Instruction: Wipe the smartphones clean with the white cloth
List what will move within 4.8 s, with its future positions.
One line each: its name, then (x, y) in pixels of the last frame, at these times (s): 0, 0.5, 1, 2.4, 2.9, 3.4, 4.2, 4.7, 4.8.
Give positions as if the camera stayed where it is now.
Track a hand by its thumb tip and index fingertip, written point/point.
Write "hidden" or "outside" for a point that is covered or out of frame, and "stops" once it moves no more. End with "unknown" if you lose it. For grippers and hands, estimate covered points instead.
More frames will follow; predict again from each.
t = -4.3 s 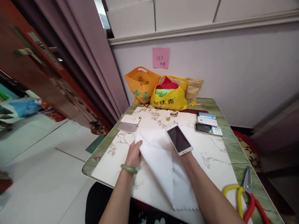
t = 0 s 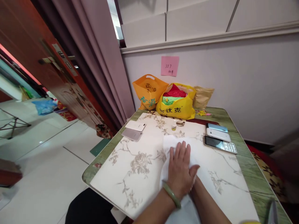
white smartphone with gold back: hidden (182, 154) (174, 158) hidden (172, 147) (170, 149) (174, 149) (180, 145) (180, 147)
white cloth: (180, 174) (171, 185) (170, 190) (172, 186) (180, 186) (174, 186) (179, 184) (169, 180) (167, 184)
left hand: (198, 166)/(191, 146) (149, 141)/(156, 141) (162, 149)/(168, 151) (158, 143)/(157, 143) (179, 153)/(174, 150) (167, 143)/(165, 142) (174, 145)/(171, 144) (135, 144)/(152, 140) (132, 147)/(147, 141)
right hand: (195, 163)/(187, 146) (182, 149)/(178, 152) (173, 151)/(173, 154) unknown

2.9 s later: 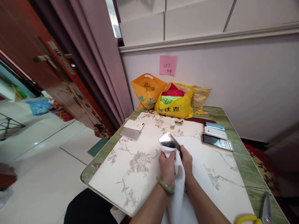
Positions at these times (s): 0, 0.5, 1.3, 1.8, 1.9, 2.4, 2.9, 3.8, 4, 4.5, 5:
white smartphone with gold back: (171, 145) (169, 147) (173, 147) (179, 144) (179, 145) (163, 156) (163, 161) (163, 161) (163, 160) (178, 145) (176, 147)
white cloth: (178, 184) (173, 183) (178, 181) (168, 177) (166, 181) (171, 191) (172, 192) (167, 190) (168, 189) (168, 186) (168, 186)
left hand: (177, 151)/(173, 149) (166, 142)/(164, 140) (173, 143)/(170, 142) (134, 143)/(150, 139) (131, 146)/(145, 140) (153, 148)/(153, 148) (156, 143)/(154, 148) (158, 149)/(156, 150) (150, 143)/(153, 147) (137, 145)/(127, 141) (162, 199)/(164, 196)
right hand: (182, 146)/(178, 150) (178, 146)/(176, 152) (184, 146)/(179, 151) (189, 144)/(183, 142) (189, 144)/(183, 142) (164, 157)/(163, 153) (163, 158)/(161, 159) (163, 156)/(161, 157) (163, 156)/(162, 158) (181, 145)/(179, 145) (179, 145)/(178, 146)

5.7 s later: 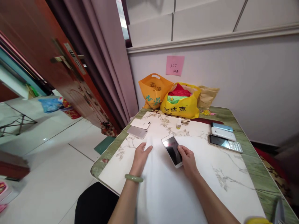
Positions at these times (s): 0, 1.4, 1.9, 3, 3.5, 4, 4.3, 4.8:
white smartphone with gold back: (173, 151) (169, 159) (172, 161) (172, 160) (181, 145) (182, 146) (178, 146) (173, 152)
white cloth: (172, 182) hidden (174, 187) (177, 185) (182, 181) (178, 182) (178, 180) (176, 180)
right hand: (179, 147)/(175, 150) (171, 153)/(172, 160) (171, 153)/(171, 159) (171, 154)/(171, 158) (186, 148)/(183, 149) (190, 144)/(185, 146) (185, 144)/(184, 146) (182, 147)/(181, 147)

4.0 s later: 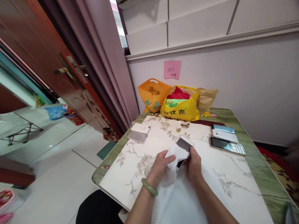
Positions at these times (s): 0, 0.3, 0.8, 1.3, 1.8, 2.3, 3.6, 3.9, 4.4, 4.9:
white smartphone with gold back: (183, 151) (178, 151) (173, 158) (176, 159) (176, 147) (182, 156) (173, 154) (175, 159) (179, 151) (175, 155)
white cloth: (178, 189) (179, 187) (177, 188) (178, 194) (184, 192) (182, 194) (179, 185) (178, 187) (180, 190) (178, 188)
left hand: (177, 157)/(177, 153) (165, 147)/(167, 148) (162, 146)/(163, 145) (163, 149)/(164, 147) (180, 154)/(177, 151) (175, 151)/(174, 152) (162, 144)/(164, 143) (167, 147)/(165, 145) (169, 151)/(169, 150) (165, 144)/(164, 143)
right hand: (190, 149)/(186, 151) (185, 149)/(184, 151) (182, 152)/(182, 152) (179, 152)/(178, 157) (188, 151)/(183, 152) (182, 151)/(181, 161) (180, 151)/(178, 147) (178, 151)/(177, 153) (185, 148)/(184, 149) (180, 151)/(177, 154)

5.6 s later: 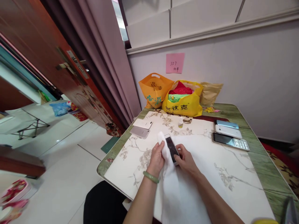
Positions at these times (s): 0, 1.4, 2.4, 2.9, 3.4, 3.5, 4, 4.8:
white smartphone with gold back: (171, 149) (176, 149) (178, 147) (172, 148) (179, 152) (180, 154) (174, 154) (174, 166)
white cloth: (178, 183) (182, 176) (184, 180) (186, 182) (187, 184) (188, 185) (183, 185) (177, 185)
left hand: (163, 141)/(165, 140) (172, 133)/(170, 134) (173, 135)/(171, 135) unknown
right hand: (173, 155)/(175, 152) (179, 148)/(179, 154) (183, 147)/(182, 151) (178, 153)/(176, 147) (183, 148)/(179, 150) (183, 147)/(181, 150) (173, 151)/(179, 156) (169, 157)/(176, 162)

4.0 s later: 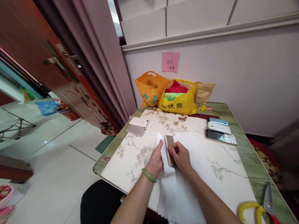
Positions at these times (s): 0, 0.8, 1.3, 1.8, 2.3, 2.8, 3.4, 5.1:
white smartphone with gold back: (171, 151) (170, 162) (174, 160) (174, 162) (180, 155) (186, 140) (194, 142) (184, 151)
white cloth: (179, 178) (174, 179) (175, 172) (175, 172) (175, 172) (175, 172) (175, 172) (179, 171)
left hand: (163, 139)/(171, 142) (162, 160)/(162, 147) (162, 159)/(160, 146) (161, 159)/(160, 145) (161, 159)/(160, 145) (162, 160)/(160, 145) (163, 153)/(157, 141) (190, 170)/(190, 147)
right hand: (170, 147)/(175, 152) (166, 154)/(172, 158) (170, 151)/(177, 156) (170, 154)/(176, 159) (175, 149)/(182, 154) (179, 137)/(185, 142) (196, 133)/(187, 142) (182, 159)/(188, 145)

